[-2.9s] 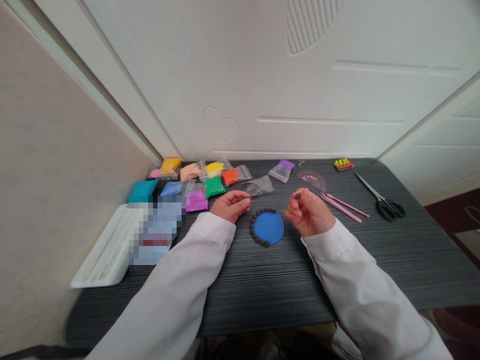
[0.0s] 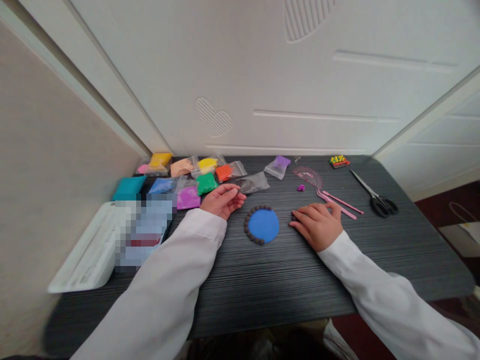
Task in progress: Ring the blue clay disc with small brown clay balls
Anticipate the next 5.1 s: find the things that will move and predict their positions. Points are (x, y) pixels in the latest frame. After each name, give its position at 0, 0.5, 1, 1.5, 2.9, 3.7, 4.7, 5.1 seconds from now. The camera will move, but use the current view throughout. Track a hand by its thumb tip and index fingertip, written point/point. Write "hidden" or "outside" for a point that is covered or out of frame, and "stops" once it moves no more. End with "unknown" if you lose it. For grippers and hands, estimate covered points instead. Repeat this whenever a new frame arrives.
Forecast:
small brown clay ball: (293, 214) hidden hidden hidden (299, 236) stops
right hand: (295, 223)/(294, 214) (294, 232)/(290, 215) (296, 240)/(295, 216) (299, 243)/(297, 224) (312, 229)/(306, 215) (276, 230)/(279, 199) (280, 225)/(285, 196) (282, 221)/(285, 195)

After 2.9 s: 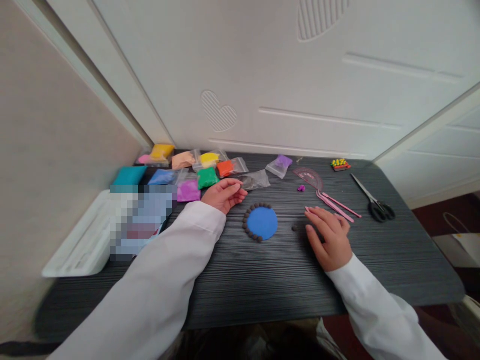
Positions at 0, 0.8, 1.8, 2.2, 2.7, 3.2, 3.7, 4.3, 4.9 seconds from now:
pink plastic clay knife: (335, 208) (335, 208) (335, 208) (335, 208) (335, 208) (335, 208) (327, 233) (310, 240) (310, 240)
right hand: (310, 229)/(305, 215) (275, 229)/(279, 198) (279, 224)/(285, 195) (281, 220)/(286, 195) (286, 226)/(292, 200) (287, 230)/(293, 204) (286, 241)/(290, 212) (281, 248)/(281, 217) (276, 244)/(277, 214)

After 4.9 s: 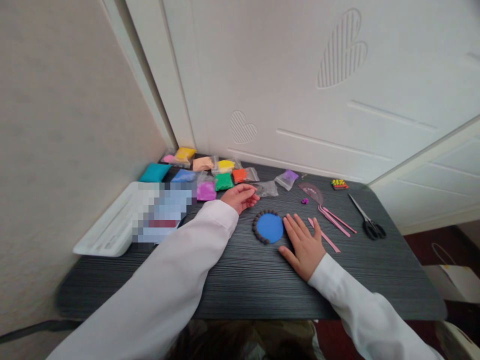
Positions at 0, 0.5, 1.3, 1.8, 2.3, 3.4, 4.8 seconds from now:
small brown clay ball: hidden (307, 243) (291, 216) (305, 211) (291, 211) (281, 213) (280, 215)
right hand: (282, 248)/(284, 221) (317, 255)/(315, 238) (294, 222)/(288, 211) (307, 210)/(300, 214) (292, 216)/(293, 208) (287, 217)/(281, 211) (283, 218)/(281, 215)

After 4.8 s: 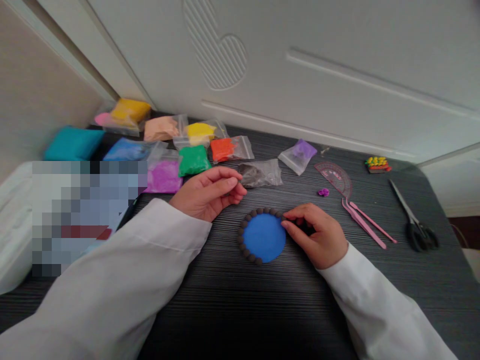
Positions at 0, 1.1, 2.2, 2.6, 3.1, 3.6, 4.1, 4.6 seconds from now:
brown clay lump: (240, 181) (239, 182) (240, 183) (240, 182) (240, 182) (240, 182) (247, 190) (267, 219)
left hand: (240, 183)/(239, 179) (240, 183)/(241, 180) (240, 182)/(241, 180) (240, 183)/(241, 180) (240, 183)/(241, 180) (240, 183)/(241, 180) (250, 194)/(251, 190) (268, 224)/(260, 214)
right hand: (286, 224)/(283, 218) (286, 225)/(282, 218) (289, 222)/(286, 218) (285, 223)/(285, 222) (291, 221)/(287, 220) (288, 223)/(287, 219) (295, 217)/(290, 213) (275, 234)/(272, 216)

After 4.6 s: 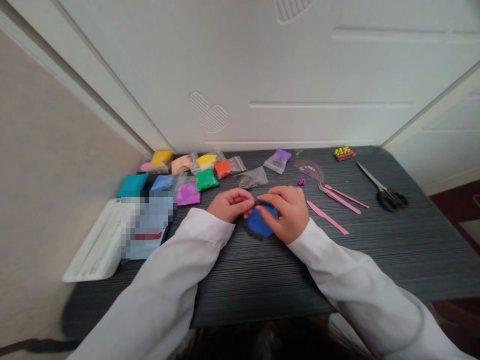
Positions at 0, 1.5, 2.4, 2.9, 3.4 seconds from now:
brown clay lump: (256, 202) (240, 187) (262, 205) (261, 208) (242, 192)
small brown clay ball: hidden (289, 186) (266, 207) (264, 209) (281, 196)
left hand: (256, 204)/(252, 201) (241, 190)/(239, 184) (261, 211)/(258, 202) (262, 213)/(257, 207) (244, 194)/(243, 188)
right hand: (261, 209)/(259, 200) (291, 188)/(284, 182) (267, 215)/(264, 201) (267, 216)/(260, 210) (286, 196)/(281, 195)

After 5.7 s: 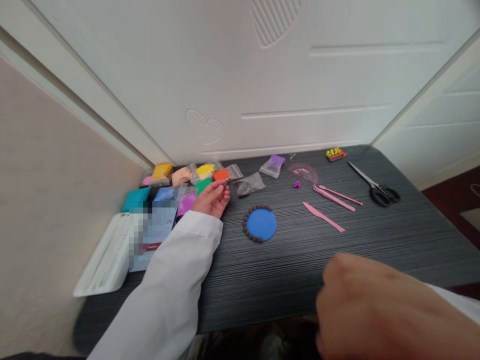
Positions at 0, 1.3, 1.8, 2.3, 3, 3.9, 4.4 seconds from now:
small brown clay ball: hidden (300, 220) (299, 217) (290, 226) (293, 221) hidden hidden
right hand: outside (303, 222)/(304, 226) (302, 222)/(299, 216) (292, 228)/(294, 227) (297, 225)/(295, 225) (296, 245)/(287, 228) (298, 258)/(288, 231)

